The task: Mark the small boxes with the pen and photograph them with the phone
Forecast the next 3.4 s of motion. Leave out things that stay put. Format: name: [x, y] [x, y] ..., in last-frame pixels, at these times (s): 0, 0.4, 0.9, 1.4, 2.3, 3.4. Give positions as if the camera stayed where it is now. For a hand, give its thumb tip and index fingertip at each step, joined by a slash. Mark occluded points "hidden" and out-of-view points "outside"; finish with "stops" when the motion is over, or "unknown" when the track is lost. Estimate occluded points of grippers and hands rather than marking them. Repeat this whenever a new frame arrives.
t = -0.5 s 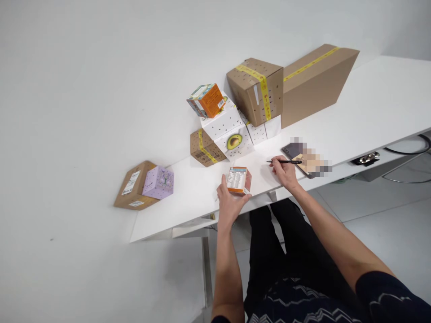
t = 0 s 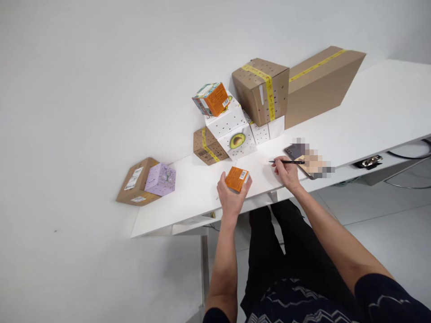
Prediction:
small orange printed box: [237, 179] [235, 182] [237, 183] [251, 178] stops
black pen: [288, 161] [288, 161] [287, 162] [284, 154] [256, 159] [271, 169]
left hand: [242, 185]/[222, 172] [244, 193]/[218, 182] [246, 191]/[223, 180] [260, 190]/[248, 179] [260, 188]/[252, 177] [260, 188]/[252, 178]
right hand: [276, 159]/[274, 162] [276, 159]/[274, 162] [276, 159]/[274, 162] [267, 154]/[264, 154] [243, 167]/[245, 170] [270, 165]/[262, 159]

